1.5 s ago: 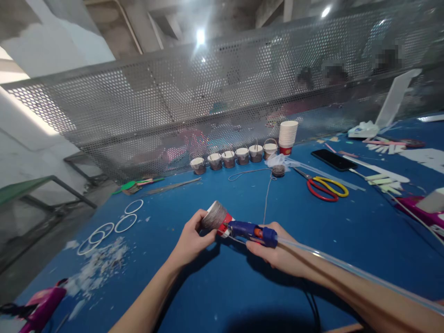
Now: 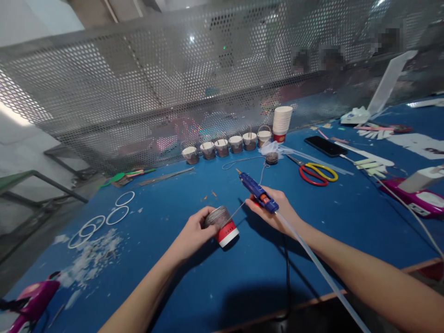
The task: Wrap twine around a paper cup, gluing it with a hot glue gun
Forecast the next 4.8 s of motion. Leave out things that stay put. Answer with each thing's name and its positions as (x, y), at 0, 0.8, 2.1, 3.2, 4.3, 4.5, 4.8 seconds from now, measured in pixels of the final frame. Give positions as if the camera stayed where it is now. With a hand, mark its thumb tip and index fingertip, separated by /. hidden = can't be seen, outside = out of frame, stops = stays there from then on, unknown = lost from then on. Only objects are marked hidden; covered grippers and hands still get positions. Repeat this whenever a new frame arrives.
twine-wrapped red paper cup: (223, 226) (222, 223) (227, 222) (231, 222) (214, 206) (213, 205) (210, 204)
blue hot glue gun: (259, 193) (255, 196) (251, 200) (252, 198) (255, 195) (253, 206) (249, 217)
left hand: (220, 228)/(221, 221) (220, 227)/(213, 224) (225, 231)/(217, 234) (227, 229)/(226, 220) (212, 215)/(206, 216) stops
right hand: (247, 202)/(256, 205) (247, 207)/(253, 209) (238, 209)/(242, 213) (242, 205)/(248, 210) (245, 206)/(249, 207) (241, 216)/(249, 221) (240, 229)/(253, 235)

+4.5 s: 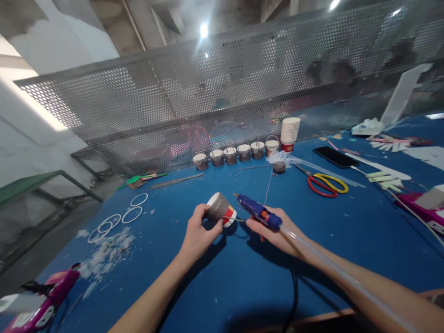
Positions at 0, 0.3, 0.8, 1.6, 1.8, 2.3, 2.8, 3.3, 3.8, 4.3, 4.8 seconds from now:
twine-wrapped red paper cup: (221, 209) (219, 209) (220, 208) (219, 206) (219, 206) (220, 208) (220, 208) (221, 210) (221, 212) (224, 219) (231, 226)
blue hot glue gun: (259, 213) (255, 223) (250, 232) (251, 230) (250, 231) (254, 223) (254, 225) (257, 220) (260, 208) (250, 212) (253, 209)
left hand: (219, 220)/(214, 217) (218, 218)/(213, 217) (220, 219)/(215, 216) (219, 218)/(215, 216) (219, 219)/(214, 216) (218, 219)/(214, 216) (218, 220)/(215, 216) (217, 220)/(213, 217) (218, 217)/(212, 218) (225, 222)/(218, 225) (229, 225)/(221, 228)
right hand: (248, 221)/(256, 227) (247, 234)/(259, 241) (248, 240)/(258, 245) (248, 239)/(256, 247) (248, 238)/(257, 244) (249, 233)/(261, 239) (250, 233)/(262, 240) (250, 231)/(266, 238) (245, 221)/(253, 223) (241, 225)/(245, 225) (245, 222)/(248, 223)

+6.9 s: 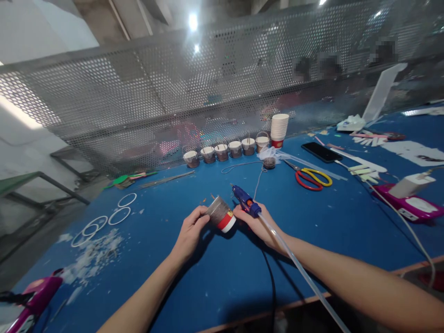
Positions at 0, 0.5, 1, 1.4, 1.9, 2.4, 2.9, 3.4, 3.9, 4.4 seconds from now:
twine-wrapped red paper cup: (221, 215) (220, 215) (221, 218) (226, 218) (225, 219) (219, 218) (217, 209) (222, 212) (217, 209) (212, 207)
blue hot glue gun: (246, 202) (244, 203) (245, 205) (246, 207) (247, 206) (241, 203) (247, 211) (247, 207) (245, 218) (250, 221)
left hand: (208, 215)/(209, 222) (212, 215)/(215, 213) (217, 213)/(216, 212) (221, 211)/(220, 213) (222, 212)/(219, 216) (218, 218)/(217, 214) (218, 216)/(216, 209) (223, 218)/(220, 216) (222, 216)/(216, 218) (217, 216)/(213, 213)

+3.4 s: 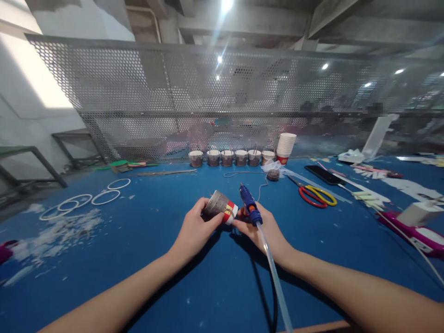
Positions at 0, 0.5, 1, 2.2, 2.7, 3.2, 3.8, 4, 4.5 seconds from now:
twine-wrapped red paper cup: (221, 207) (216, 203) (212, 200) (215, 201) (215, 203) (215, 204) stops
blue hot glue gun: (250, 206) (246, 217) (252, 219) (247, 228) (248, 228) (244, 233) (250, 222) (249, 225) (261, 205)
left hand: (222, 214)/(218, 211) (220, 212)/(214, 213) (216, 210)/(212, 207) (218, 214)/(217, 204) (218, 213)/(217, 197) (218, 214)/(216, 192) (218, 216)/(213, 212) stops
right hand: (233, 221)/(242, 217) (231, 229)/(236, 230) (236, 227)/(252, 243) (236, 234)/(250, 245) (239, 235)/(249, 247) (238, 240)/(248, 251) (241, 230)/(255, 243) (240, 232)/(256, 244) (250, 216)/(249, 222)

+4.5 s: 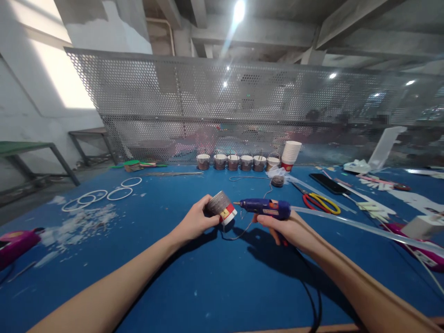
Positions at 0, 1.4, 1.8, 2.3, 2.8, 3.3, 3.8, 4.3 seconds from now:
blue hot glue gun: (266, 208) (260, 218) (261, 216) (259, 221) (263, 210) (259, 215) (253, 227) (262, 213)
left hand: (221, 218)/(216, 212) (224, 220)/(220, 214) (223, 221)/(225, 211) (222, 225)/(226, 212) (220, 225)/(226, 211) (221, 223)/(225, 211) (227, 222)/(224, 213) (224, 217)/(222, 212)
right hand: (255, 218)/(254, 224) (249, 222)/(264, 236) (249, 221)/(265, 234) (249, 224)/(267, 235) (255, 222)/(262, 231) (261, 232)/(255, 231) (258, 241)/(261, 241) (253, 222)/(254, 223)

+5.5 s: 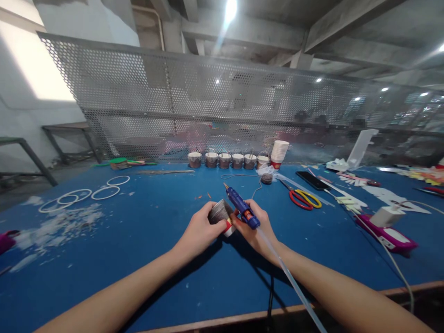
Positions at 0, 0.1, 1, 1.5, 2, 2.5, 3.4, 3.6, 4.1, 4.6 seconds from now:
twine-wrapped red paper cup: (221, 217) (222, 217) (224, 219) (223, 220) (221, 217) (221, 208) (220, 213) (221, 214) (213, 200) (208, 199)
blue hot glue gun: (242, 207) (242, 207) (246, 205) (248, 203) (250, 200) (251, 198) (244, 204) (242, 207) (247, 207) (241, 213)
left hand: (222, 224)/(224, 217) (222, 223)/(224, 216) (219, 210)/(216, 213) (215, 214)/(212, 214) (219, 214)/(215, 215) (217, 210)/(216, 210) (223, 221)/(221, 214) (223, 222)/(221, 216) (215, 209)/(213, 203) (214, 207)/(211, 201)
right hand: (232, 217)/(237, 213) (233, 217)/(237, 213) (234, 214)/(240, 212) (237, 211)/(241, 211) (236, 215)/(239, 208) (237, 210)/(241, 208) (234, 220)/(239, 215) (234, 221)/(239, 218) (235, 217)/(238, 220) (231, 219)/(241, 230)

